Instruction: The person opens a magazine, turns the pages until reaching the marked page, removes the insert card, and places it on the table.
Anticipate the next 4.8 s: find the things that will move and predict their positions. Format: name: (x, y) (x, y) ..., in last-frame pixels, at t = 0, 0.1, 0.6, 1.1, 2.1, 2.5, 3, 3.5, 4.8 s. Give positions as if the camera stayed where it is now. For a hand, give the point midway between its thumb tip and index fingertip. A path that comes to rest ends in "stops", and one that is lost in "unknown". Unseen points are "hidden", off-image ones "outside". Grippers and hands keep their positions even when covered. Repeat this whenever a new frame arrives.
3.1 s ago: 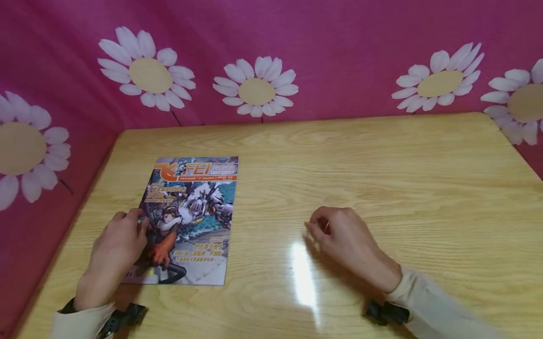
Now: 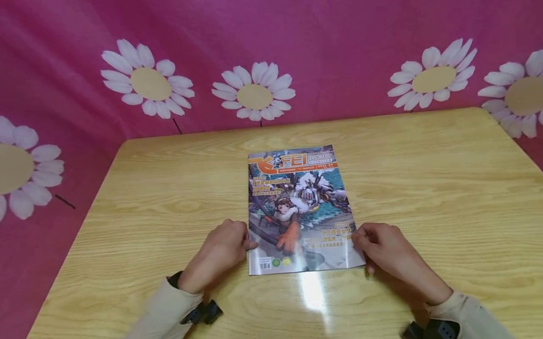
left hand: (252, 242) (255, 242) (254, 243) (252, 243) (250, 241) (247, 233) (258, 236) (282, 249) (282, 248)
right hand: (352, 239) (355, 239) (354, 239) (352, 239) (354, 235) (353, 235) (350, 225) (338, 247) (329, 245)

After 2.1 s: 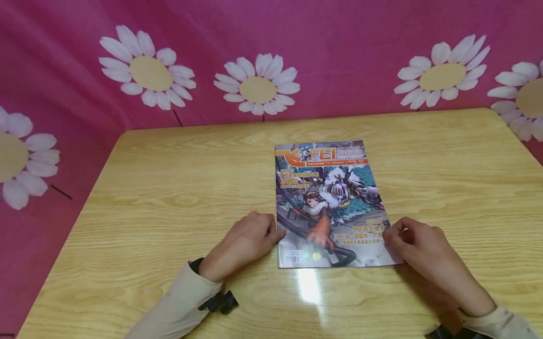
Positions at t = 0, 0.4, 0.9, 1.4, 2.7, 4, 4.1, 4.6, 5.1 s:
illustrated magazine: (329, 201) (329, 200) (329, 200) (329, 201) (329, 201) (324, 197) (321, 198) (301, 202) (288, 203)
left hand: (279, 233) (274, 225) (286, 229) (311, 244) (310, 243) (313, 216) (305, 215) (263, 208) (233, 213)
right hand: (386, 234) (385, 233) (382, 223) (370, 245) (363, 242) (375, 214) (372, 216) (366, 228) (365, 245)

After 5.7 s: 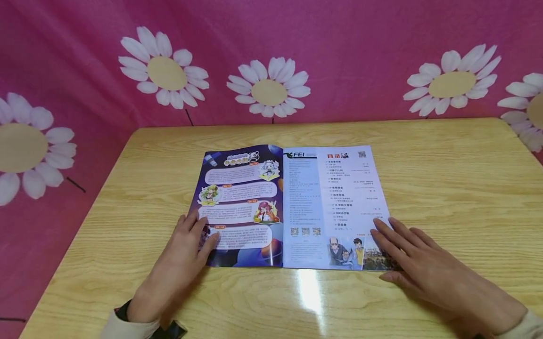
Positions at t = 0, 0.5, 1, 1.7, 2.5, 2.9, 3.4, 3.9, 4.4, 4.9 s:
left hand: (218, 224) (226, 225) (257, 229) (313, 244) (325, 231) (318, 223) (284, 211) (247, 212) (230, 222) (221, 225)
right hand: (374, 250) (375, 250) (386, 250) (390, 239) (387, 234) (390, 233) (387, 235) (386, 239) (378, 249) (371, 252)

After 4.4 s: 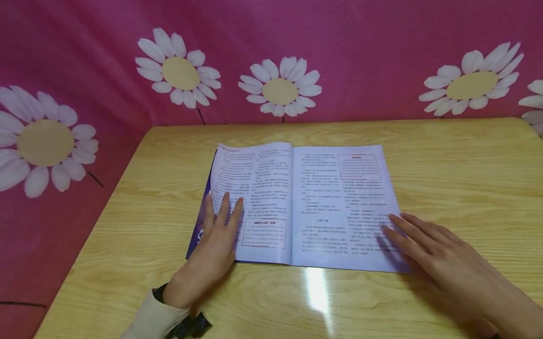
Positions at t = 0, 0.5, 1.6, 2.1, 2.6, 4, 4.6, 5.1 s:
left hand: (240, 218) (230, 222) (271, 227) (291, 228) (303, 230) (334, 224) (313, 209) (280, 204)
right hand: (389, 249) (382, 252) (396, 255) (396, 256) (392, 243) (390, 221) (391, 225) (383, 226)

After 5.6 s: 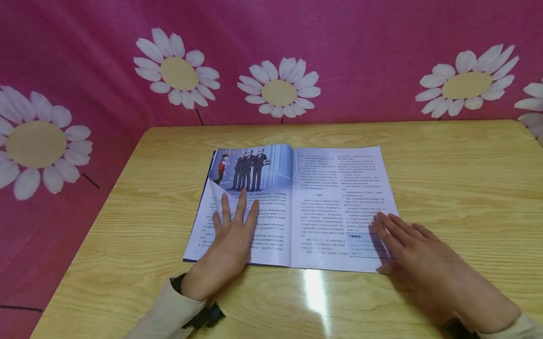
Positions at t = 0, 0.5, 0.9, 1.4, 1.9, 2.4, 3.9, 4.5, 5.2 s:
right hand: (371, 241) (372, 249) (382, 249) (390, 253) (392, 257) (397, 261) (405, 269) (400, 266) (396, 261)

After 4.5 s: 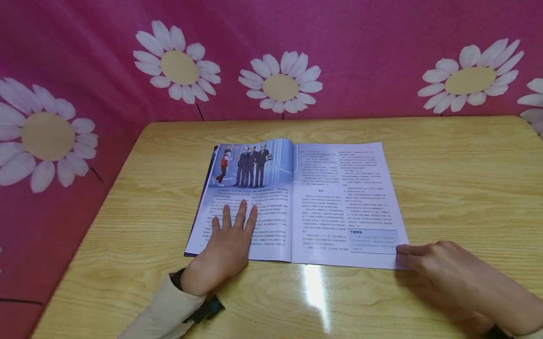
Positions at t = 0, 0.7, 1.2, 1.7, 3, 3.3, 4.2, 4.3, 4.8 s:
right hand: (401, 261) (397, 257) (402, 262) (401, 261) (386, 227) (379, 221) (378, 223) (380, 223) (362, 240)

